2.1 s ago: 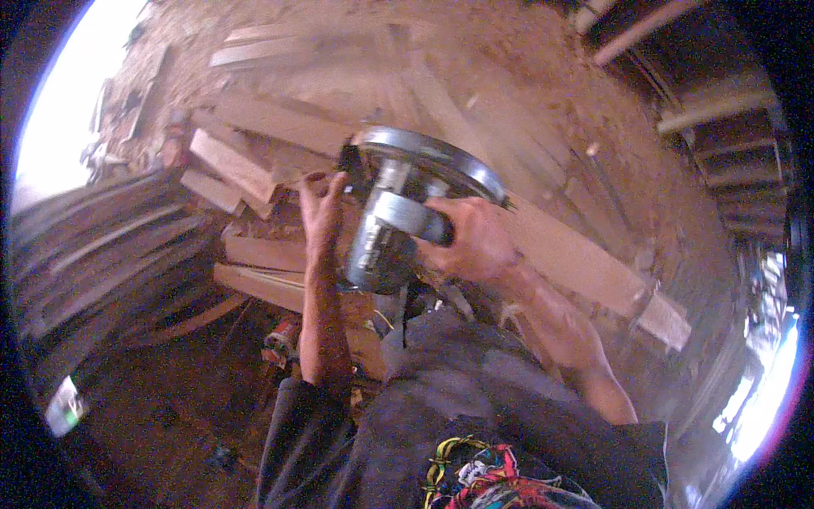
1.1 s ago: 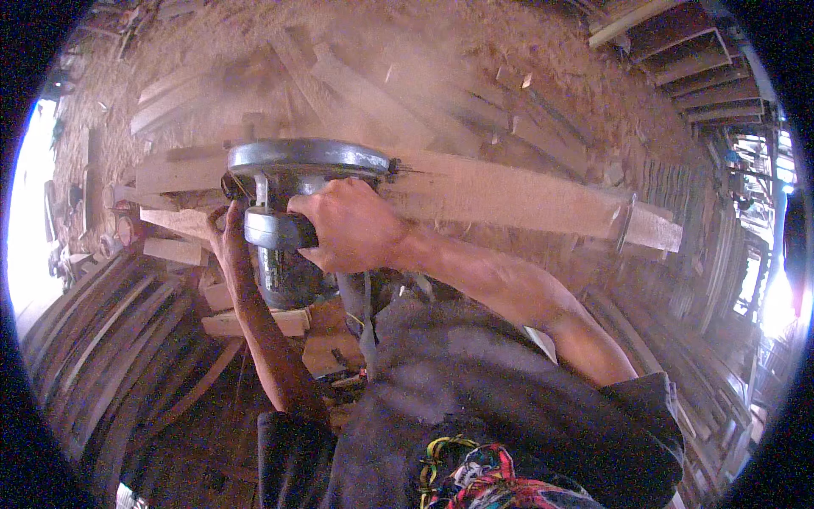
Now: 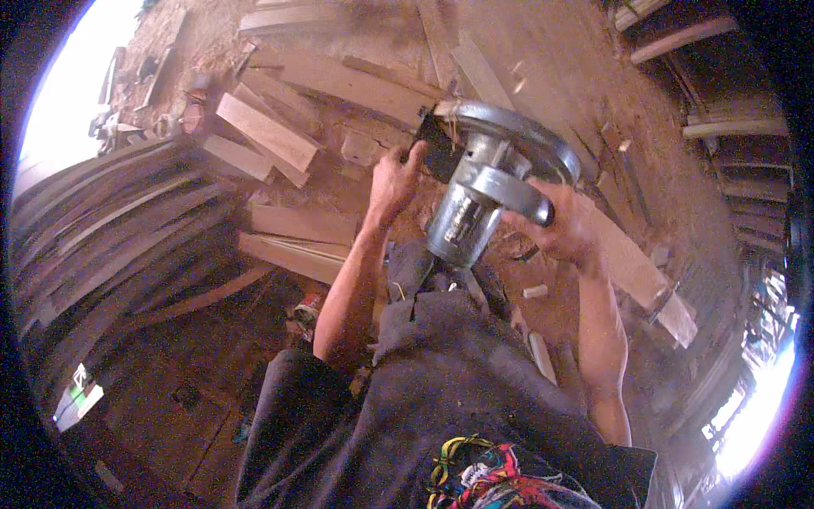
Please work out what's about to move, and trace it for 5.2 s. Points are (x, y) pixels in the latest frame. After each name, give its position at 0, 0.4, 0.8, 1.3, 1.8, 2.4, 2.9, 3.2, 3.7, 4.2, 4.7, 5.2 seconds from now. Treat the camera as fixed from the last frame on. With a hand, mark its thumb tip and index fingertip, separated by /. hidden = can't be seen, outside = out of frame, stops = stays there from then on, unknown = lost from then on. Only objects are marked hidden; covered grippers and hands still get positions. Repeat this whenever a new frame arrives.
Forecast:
right hand: (504, 221)/(522, 202) (510, 215)/(522, 196) (511, 216)/(523, 202) (514, 225)/(517, 196) (514, 223)/(515, 195) (510, 216)/(520, 199) (511, 218)/(517, 201) (510, 222)/(512, 192) (508, 223)/(510, 190) stops

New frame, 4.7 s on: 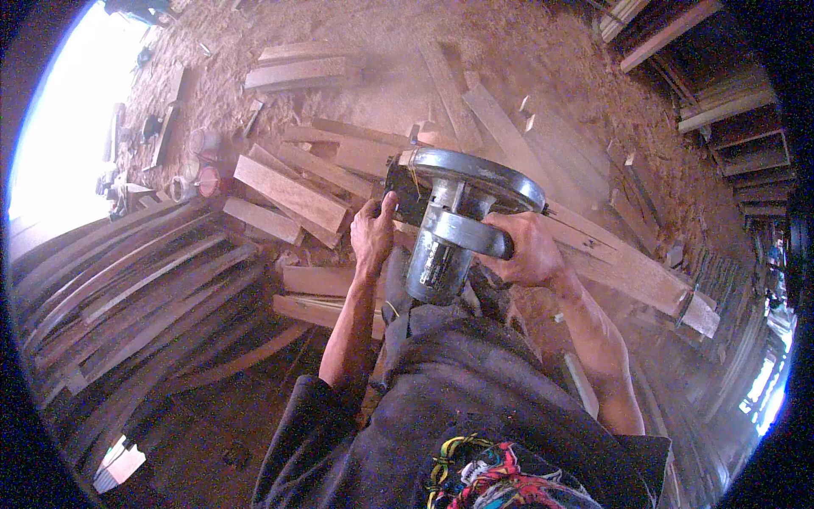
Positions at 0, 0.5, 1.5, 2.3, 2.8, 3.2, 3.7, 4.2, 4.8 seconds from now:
silver circular saw: (457, 211) (455, 211) (453, 210) (452, 210) (450, 209) (449, 210) (450, 210) (449, 211) (426, 202)
left hand: (391, 194)/(387, 217) (389, 194)/(388, 218) (388, 192)/(387, 211) (387, 192)/(386, 210) (388, 192)/(385, 209) (385, 192)/(384, 214) (384, 191)/(384, 207) (385, 192)/(382, 207) (357, 185)/(364, 201)
right hand: (481, 262)/(479, 227) (479, 262)/(477, 226) (479, 250)/(481, 232) (478, 258)/(474, 230) (479, 252)/(478, 232) (475, 259)/(473, 225) (476, 249)/(476, 224) (474, 260)/(470, 225) (452, 253)/(450, 227)

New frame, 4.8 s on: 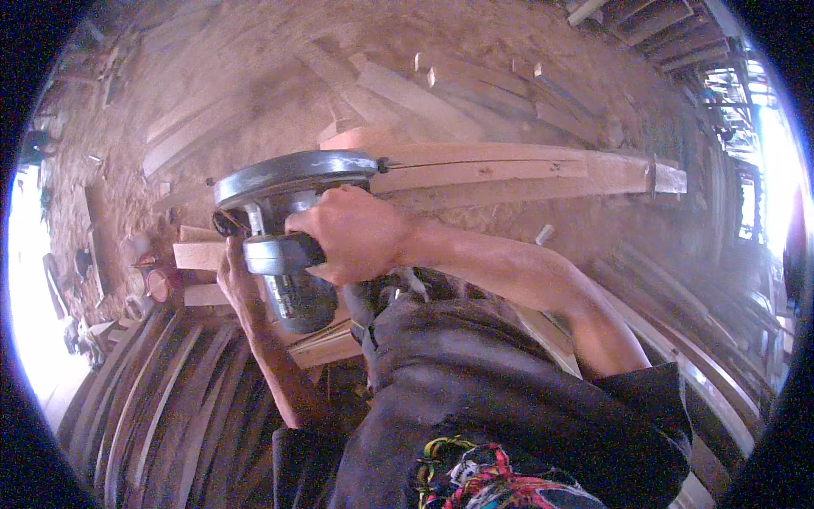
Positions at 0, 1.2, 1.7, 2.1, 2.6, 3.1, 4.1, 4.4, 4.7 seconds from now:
silver circular saw: (287, 221) (598, 224) (685, 207) (650, 169) (619, 153) (611, 150) (621, 166) stops
thick wooden plank with saw cuts: (420, 168) (420, 168) (495, 158) (469, 164) (537, 175) stops
left hand: (228, 239)/(247, 247) (574, 278)/(550, 261) (578, 160)/(568, 131) (529, 180)/(526, 142) (573, 193)/(572, 172) (620, 187)/(591, 170) (616, 216)/(602, 193) (643, 172)/(643, 162) (651, 150)/(652, 138)
right hand: (317, 268)/(303, 242) (618, 298)/(620, 260) (681, 231)/(683, 220) (652, 199)/(652, 178) (628, 173)/(621, 151) (628, 173)/(616, 152) (646, 195)/(654, 189) (654, 197)/(656, 193) (659, 194)/(654, 186)

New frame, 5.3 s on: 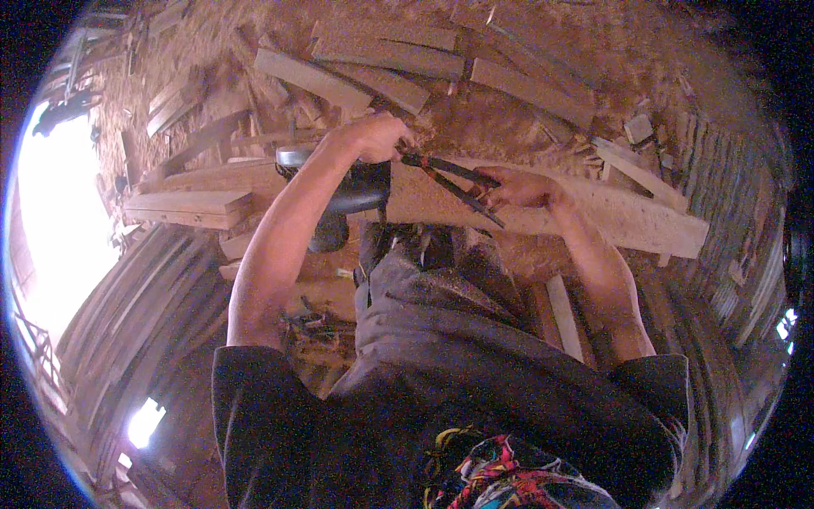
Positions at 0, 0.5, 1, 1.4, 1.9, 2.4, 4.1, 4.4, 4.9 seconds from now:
long-handled metal pincers: (449, 179) (447, 173) (450, 169) (452, 171) (451, 174) (447, 168) (448, 164) (444, 162) (526, 178)
left hand: (393, 158)/(410, 147) (386, 164)/(403, 155) (377, 152)/(400, 146) (389, 147)/(401, 141) (398, 153)/(402, 142) (394, 141)/(396, 139) (393, 164)/(396, 157) (390, 150)/(395, 146) (344, 155)/(336, 130)
right hand: (489, 204)/(472, 183) (490, 204)/(469, 187) (483, 202)/(464, 191) (485, 202)/(467, 191) (486, 201)/(473, 191) (479, 204)/(467, 185) (477, 195)/(470, 184) (480, 192)/(476, 182) (521, 201)/(528, 194)

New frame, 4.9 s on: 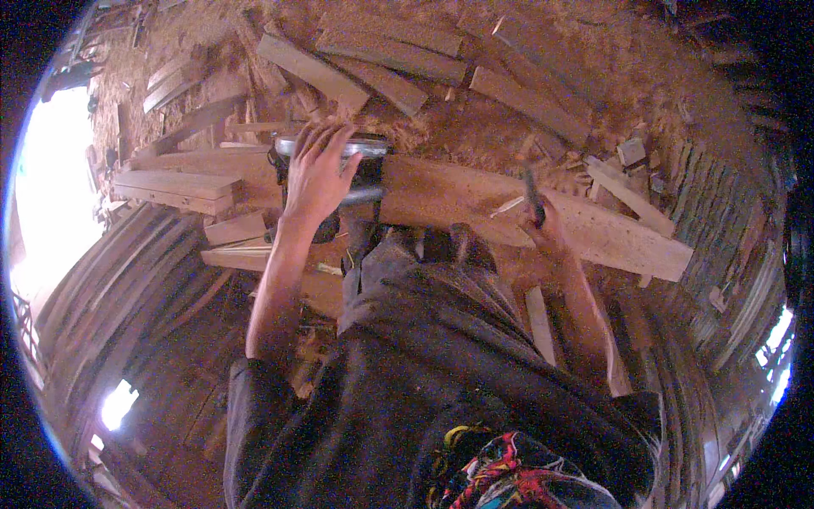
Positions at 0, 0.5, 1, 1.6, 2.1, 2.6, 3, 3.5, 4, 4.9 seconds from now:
silver circular saw: (328, 176) (330, 170) (330, 170) (343, 168) (303, 191) (301, 192) (301, 194) (287, 199) stops
long-handled metal pincers: (533, 197) (583, 220) hidden hidden (460, 408) stops
left hand: (355, 153)/(350, 126) (303, 217)/(296, 212) (284, 279)/(276, 277) (258, 258)/(274, 261) (262, 184)/(262, 186) (266, 178)/(267, 177) (265, 182)/(264, 178) (258, 184)/(264, 174) (252, 185)/(258, 173) (251, 183)/(242, 174)
right hand: (521, 217)/(528, 210) (568, 234)/(583, 234) (417, 178)/(423, 142) (375, 183)/(381, 154) (362, 218)/(367, 188) (337, 234)/(344, 210) (323, 238)/(325, 206) (304, 251)/(313, 223) (302, 253)/(312, 220) (304, 247)/(309, 217)

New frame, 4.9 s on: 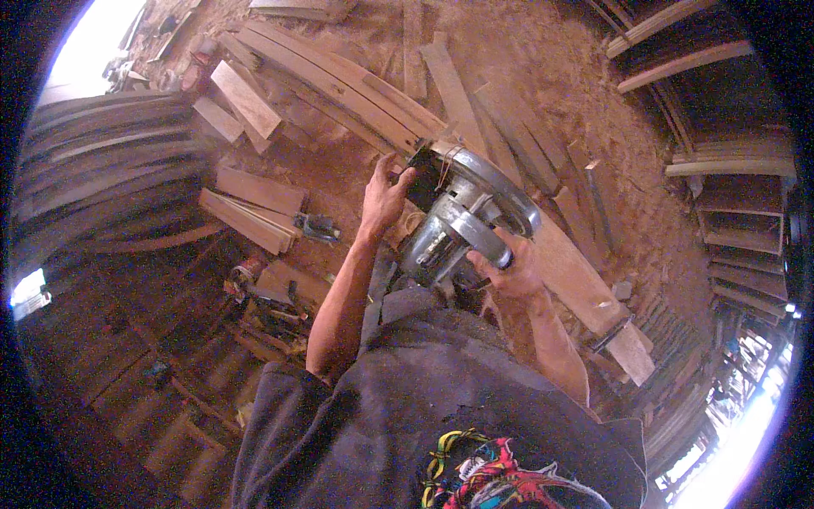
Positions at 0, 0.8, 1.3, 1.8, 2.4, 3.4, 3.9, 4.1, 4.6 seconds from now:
silver circular saw: (464, 211) (464, 209) (460, 203) (461, 205) (462, 207) (455, 207) (451, 205) (448, 204) (444, 201)
left hand: (412, 170)/(393, 152) (416, 170)/(385, 153) (411, 166)/(380, 147) (411, 166)/(379, 146) (408, 169)/(381, 150) (402, 168)/(377, 150) (400, 166)/(374, 144) (392, 163)/(370, 143) (392, 160)/(368, 144)
right hand: (469, 260)/(482, 239) (475, 253)/(481, 245) (470, 253)/(479, 243) (472, 252)/(481, 239) (469, 254)/(480, 248) (468, 253)/(478, 245) (464, 256)/(470, 233) (462, 251)/(470, 239) (458, 248)/(468, 232)

